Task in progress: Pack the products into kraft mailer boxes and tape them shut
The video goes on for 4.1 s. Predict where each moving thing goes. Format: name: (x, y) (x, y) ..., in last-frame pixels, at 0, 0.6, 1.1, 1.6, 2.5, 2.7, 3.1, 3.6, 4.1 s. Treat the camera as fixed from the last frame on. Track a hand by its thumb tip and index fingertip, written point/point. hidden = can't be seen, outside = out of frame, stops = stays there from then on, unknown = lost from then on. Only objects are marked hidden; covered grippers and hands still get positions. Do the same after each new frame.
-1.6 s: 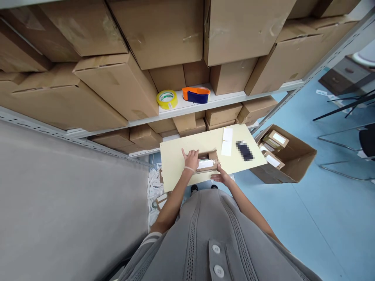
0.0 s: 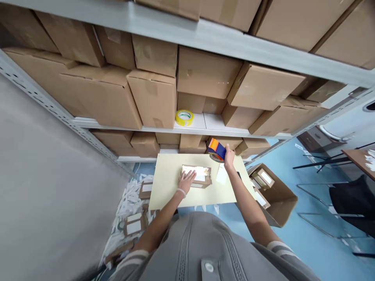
orange and blue tape dispenser: (216, 149) (209, 173) (207, 172) (202, 173) (193, 174) (193, 173) (193, 175) (193, 172) (221, 173)
left hand: (188, 182)/(197, 174) (195, 176)/(198, 174) (199, 169)/(199, 170) unknown
right hand: (228, 144)/(226, 153) (217, 164)/(219, 174) (217, 165)/(217, 175) (211, 166)/(209, 176) (201, 166)/(200, 175) (201, 166)/(200, 175) (200, 166)/(201, 176) (199, 164)/(201, 173) (225, 164)/(228, 172)

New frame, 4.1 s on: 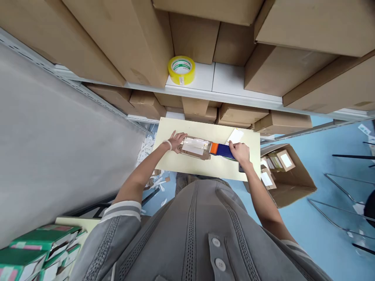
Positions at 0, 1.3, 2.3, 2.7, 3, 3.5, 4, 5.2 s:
orange and blue tape dispenser: (223, 151) (222, 162) (215, 79) stops
left hand: (179, 154)/(186, 135) (177, 153)/(185, 135) (181, 155)/(188, 136) (179, 154)/(188, 135) (181, 154)/(186, 134) (180, 154)/(183, 134) (180, 155)/(182, 134) (184, 136)/(182, 136)
right hand: (230, 142)/(232, 151) (229, 154)/(229, 160) (214, 79)/(221, 80) (240, 112)/(244, 110) (254, 170)/(255, 171) (244, 166)/(247, 162) (243, 166)/(246, 159) (211, 137)/(210, 134)

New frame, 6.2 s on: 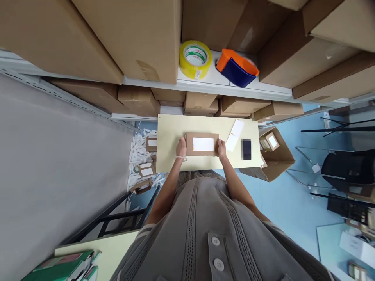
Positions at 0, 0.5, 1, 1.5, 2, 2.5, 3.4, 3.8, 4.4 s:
white shipping label: (232, 142) (232, 142) (232, 142) (232, 142) (229, 144) (226, 141) (231, 143) (230, 144) (237, 156)
left hand: (182, 136)/(186, 138) (177, 136)/(184, 137) (193, 145)/(187, 139) (197, 144)/(188, 139) (239, 155)/(240, 149) (225, 140)/(224, 136) (228, 137)/(230, 139) (228, 138)/(229, 140) (234, 148)/(234, 152)
right hand: (221, 137)/(217, 141) (227, 136)/(218, 139) (212, 142)/(216, 140) (223, 141)/(222, 138) (230, 145)/(230, 137) (235, 136)/(233, 130) (227, 131)/(232, 127) (226, 131)/(230, 128) (230, 132)/(233, 131)

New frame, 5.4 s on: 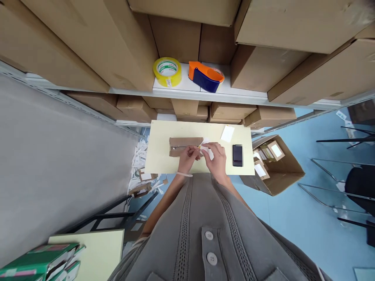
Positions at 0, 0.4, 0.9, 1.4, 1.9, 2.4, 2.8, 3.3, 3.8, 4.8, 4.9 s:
white shipping label: (206, 150) (199, 150) (199, 152) (200, 151) (201, 153) (192, 155) (186, 160) (178, 163) (181, 160) (186, 146) (186, 146)
white label backing paper: hidden hidden hidden hidden hidden (187, 157) (121, 173) (106, 225) hidden hidden hidden
left hand: (200, 149)/(197, 150) (198, 148)/(196, 150) (197, 149)/(196, 152) (198, 150)/(197, 151) (198, 156)/(198, 158) (187, 158)/(185, 160) (125, 179)/(125, 179) (153, 166)/(157, 166) (177, 159)/(177, 158) (176, 152)/(173, 150) (176, 152)/(174, 151)
right hand: (206, 150)/(204, 146) (200, 151)/(196, 148) (199, 152)/(195, 150) (201, 151)/(195, 150) (200, 153)/(196, 155) (198, 156)/(196, 159) (196, 150)/(196, 154) (184, 156)/(184, 159) (195, 154)/(197, 150) (194, 141)/(196, 142) (194, 141)/(196, 143)

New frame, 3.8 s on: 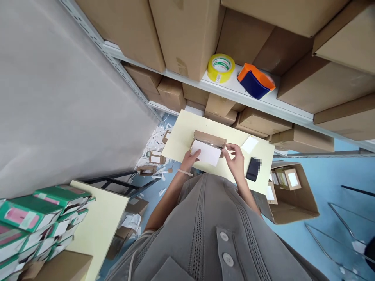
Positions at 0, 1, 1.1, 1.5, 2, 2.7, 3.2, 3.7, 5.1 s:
small kraft mailer box: (209, 144) (209, 144) (209, 144) (209, 144) (209, 144) (209, 146) (205, 149) (207, 157) (289, 187)
white shipping label: (206, 153) (208, 144) (208, 144) (209, 145) (208, 145) (207, 148) (204, 153) (204, 156) (288, 186)
left hand: (203, 150)/(201, 150) (198, 145)/(196, 143) (198, 145)/(196, 143) (197, 145)/(198, 144) (199, 140)/(195, 134) (202, 135)/(202, 135) (194, 138)/(192, 137) (205, 156)/(202, 153) (332, 195)/(322, 181)
right hand: (223, 151)/(224, 148) (218, 140)/(219, 142) (218, 140)/(219, 142) (217, 141)/(219, 142) (221, 142)/(227, 143) (216, 150)/(221, 148) (217, 151)/(222, 149) (228, 166)/(231, 162) (368, 243)/(364, 246)

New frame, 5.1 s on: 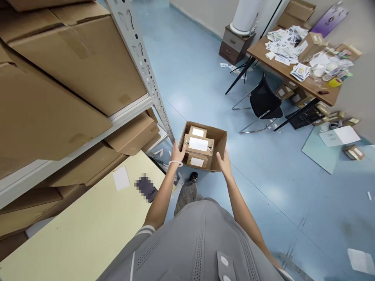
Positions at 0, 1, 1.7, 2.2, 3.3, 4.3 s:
left hand: (185, 147)/(177, 142) (189, 235)/(187, 227) outside unknown
right hand: (219, 152)/(226, 148) (197, 216)/(196, 205) outside outside unknown

